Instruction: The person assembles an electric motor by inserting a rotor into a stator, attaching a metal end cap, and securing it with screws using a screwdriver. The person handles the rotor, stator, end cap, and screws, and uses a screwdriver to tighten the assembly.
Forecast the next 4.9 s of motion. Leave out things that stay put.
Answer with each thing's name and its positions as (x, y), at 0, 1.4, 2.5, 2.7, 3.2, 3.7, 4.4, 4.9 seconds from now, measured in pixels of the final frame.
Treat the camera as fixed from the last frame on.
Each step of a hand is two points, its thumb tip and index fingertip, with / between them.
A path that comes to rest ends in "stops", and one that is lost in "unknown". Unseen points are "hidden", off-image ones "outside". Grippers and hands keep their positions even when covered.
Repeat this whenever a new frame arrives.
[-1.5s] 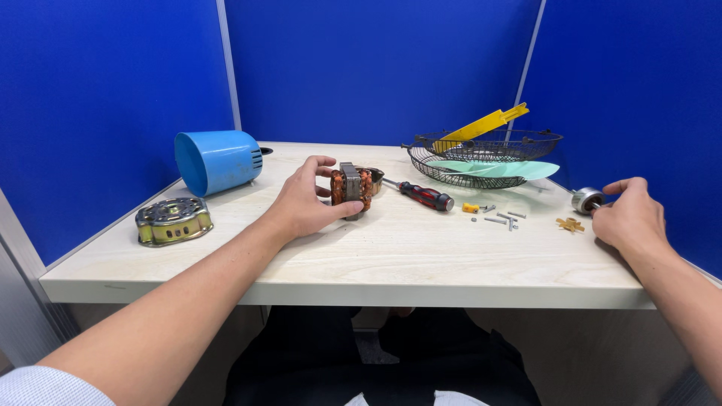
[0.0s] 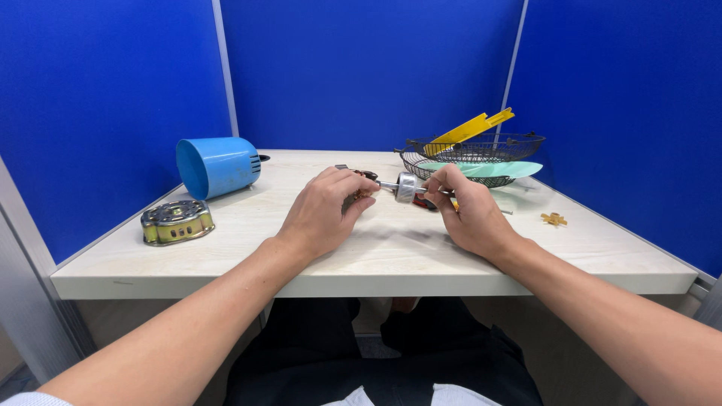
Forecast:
silver rotor with shaft: (406, 187) (376, 204) (375, 213) (375, 214) (374, 216) (373, 214) (377, 211) (384, 218)
small tan star-shaped plastic impeller: (554, 219) (554, 219) (537, 186) (534, 181) (417, 175) hidden hidden hidden
left hand: (371, 201)/(371, 193) (362, 205)/(361, 205) (361, 212)/(358, 209) (362, 215)/(360, 211) (362, 217)/(361, 214) (362, 214)/(359, 211) (383, 215)/(374, 199) (401, 228)/(387, 211)
right hand: (431, 195)/(436, 188) (438, 191)/(456, 184) (539, 213)/(543, 206) (533, 186)/(537, 178) (417, 182)/(415, 168) (394, 207)/(392, 200) (397, 213)/(396, 201) (396, 213)/(397, 202)

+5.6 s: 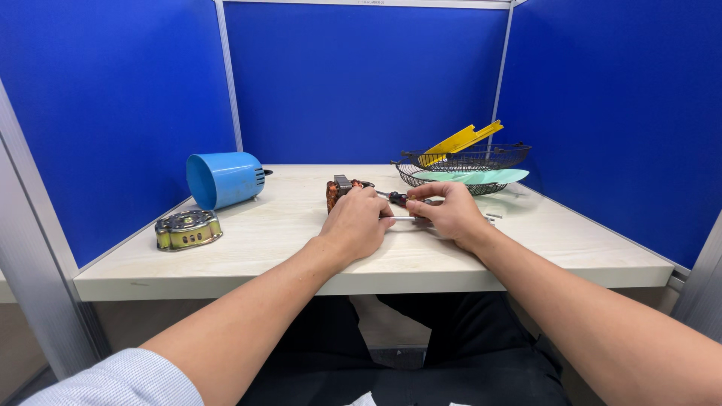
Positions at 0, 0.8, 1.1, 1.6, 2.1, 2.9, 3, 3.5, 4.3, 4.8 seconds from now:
silver rotor with shaft: (386, 219) (391, 193) (390, 192) (385, 203) (385, 206) stops
left hand: (392, 222)/(386, 222) (386, 198)/(390, 191) (385, 198)/(387, 191) (377, 208)/(379, 205) (381, 209)/(383, 206) (382, 209)/(383, 206) (381, 209)/(384, 206) (383, 210)/(386, 208) (378, 212)/(378, 210) (385, 215)/(381, 210)
right hand: (408, 203)/(406, 197) (422, 196)/(418, 192) (422, 195)/(418, 191) (423, 197)/(418, 191) (415, 208)/(416, 191) (422, 201)/(417, 191) (424, 200)/(418, 192) (424, 206)/(418, 195) (414, 214)/(411, 202) (412, 212)/(410, 200)

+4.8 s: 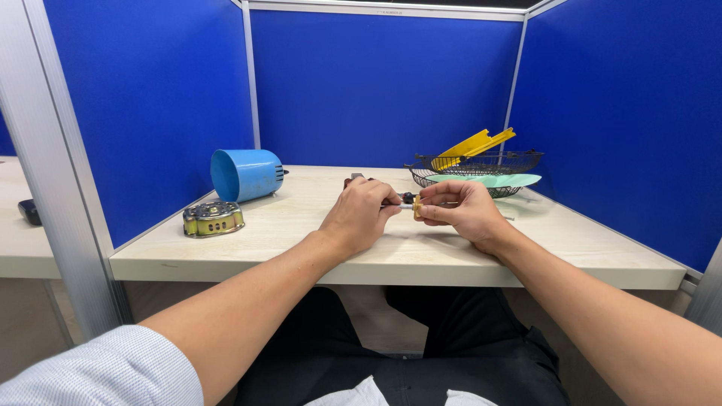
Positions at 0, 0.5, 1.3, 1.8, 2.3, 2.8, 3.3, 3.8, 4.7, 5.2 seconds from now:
small tan star-shaped plastic impeller: (417, 208) (414, 206) (431, 192) (430, 193) (427, 199) (427, 202) (425, 205) (422, 209) stops
left hand: (397, 210)/(393, 206) (396, 209)/(393, 206) (403, 220)/(389, 197) (402, 217)/(389, 203) (406, 223)/(396, 197) (409, 227)/(397, 209) (413, 231)/(404, 208) stops
right hand: (423, 210)/(421, 198) (423, 207)/(419, 200) (442, 188)/(433, 186) (433, 198)/(427, 188) (429, 205)/(426, 198) (426, 209)/(427, 201) (426, 215)/(424, 208) (422, 218)/(422, 211) stops

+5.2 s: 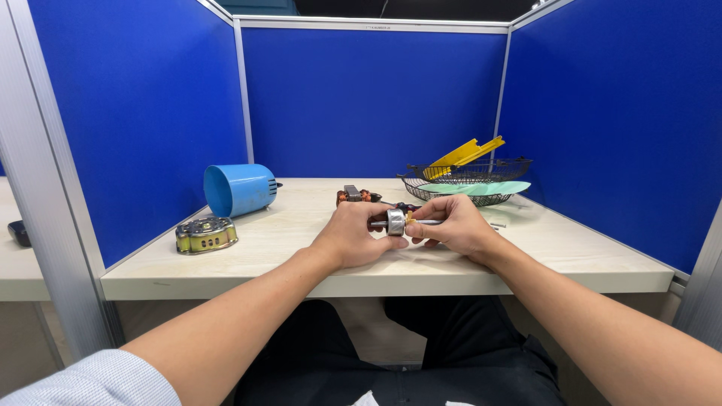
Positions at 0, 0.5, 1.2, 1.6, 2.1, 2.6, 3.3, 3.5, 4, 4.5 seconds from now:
stator with copper windings: (353, 196) (353, 196) (353, 196) (353, 196) (353, 196) (353, 203) (363, 211) (371, 214) (381, 217) (388, 220)
silver rotor with shaft: (396, 222) (393, 219) (396, 221) (392, 212) (401, 208) (411, 207) (397, 216) (397, 215) (397, 217) (410, 220)
small tan star-shaped plastic impeller: (410, 220) (408, 220) (408, 221) (403, 210) (413, 209) (421, 210) (406, 217) (406, 215) (402, 217) hidden
left hand: (403, 245)/(399, 219) (402, 239)/(393, 208) (405, 245)/(392, 213) (401, 232)/(389, 205) (398, 212)/(378, 191) (365, 215)/(336, 188) (355, 212)/(352, 189) (365, 216)/(361, 193) (376, 222)/(367, 196) (384, 230)/(371, 200)
right hand: (409, 229)/(410, 222) (411, 233)/(406, 214) (407, 226)/(402, 221) (409, 222)/(407, 214) (417, 214)/(417, 210) (426, 212)/(429, 212) (413, 220)/(416, 217) (413, 219)/(416, 218) (408, 220)/(409, 217) (407, 222)/(409, 219)

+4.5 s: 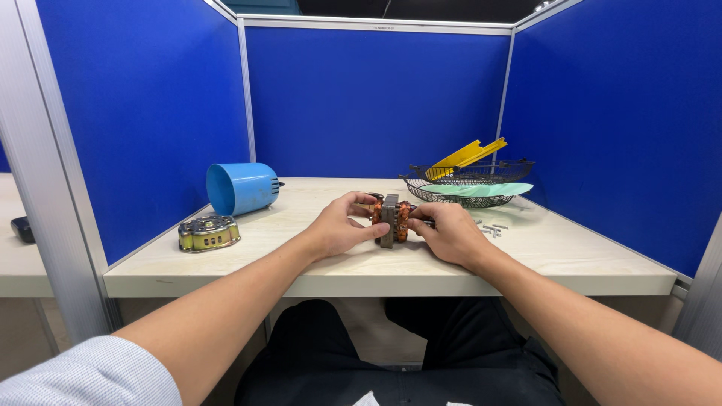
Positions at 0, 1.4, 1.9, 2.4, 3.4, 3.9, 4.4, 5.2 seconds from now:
bronze slotted metal end cap: (370, 197) (370, 197) (370, 197) (370, 197) (356, 213) (354, 213) (347, 205) (351, 206)
left hand: (386, 230)/(374, 200) (369, 214)/(375, 214) (358, 223)/(359, 200) (363, 225)/(360, 198) (343, 210)/(324, 222) (339, 210)/(323, 203) (338, 203)/(320, 189) (347, 214)/(333, 191)

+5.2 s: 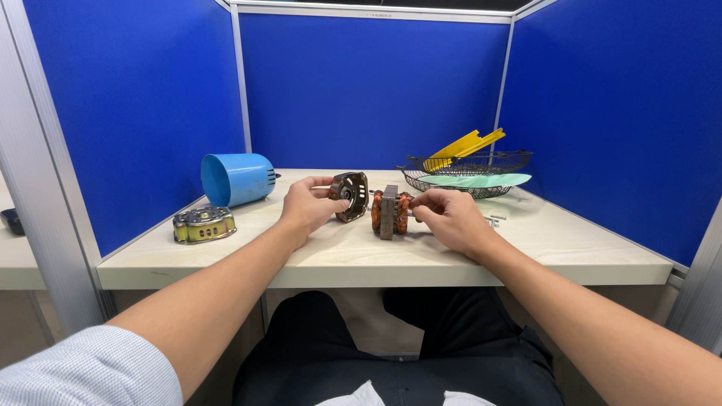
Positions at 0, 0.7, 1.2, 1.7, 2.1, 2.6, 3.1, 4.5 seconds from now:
bronze slotted metal end cap: (351, 196) (359, 200) (366, 205) (369, 206) (370, 207) (372, 206) stops
left hand: (347, 206)/(333, 183) (352, 182)/(352, 182) (362, 183)/(364, 205) (362, 185)/(368, 204) (364, 186)/(369, 205) (366, 187)/(370, 204) (369, 190)/(369, 207) (377, 200)/(376, 173)
right hand: (418, 209)/(414, 206) (395, 234)/(408, 180) (394, 233)/(405, 191) (395, 230)/(404, 191) (396, 229)/(405, 191) (396, 227)/(405, 189) (397, 229)/(404, 186) (397, 233)/(403, 186)

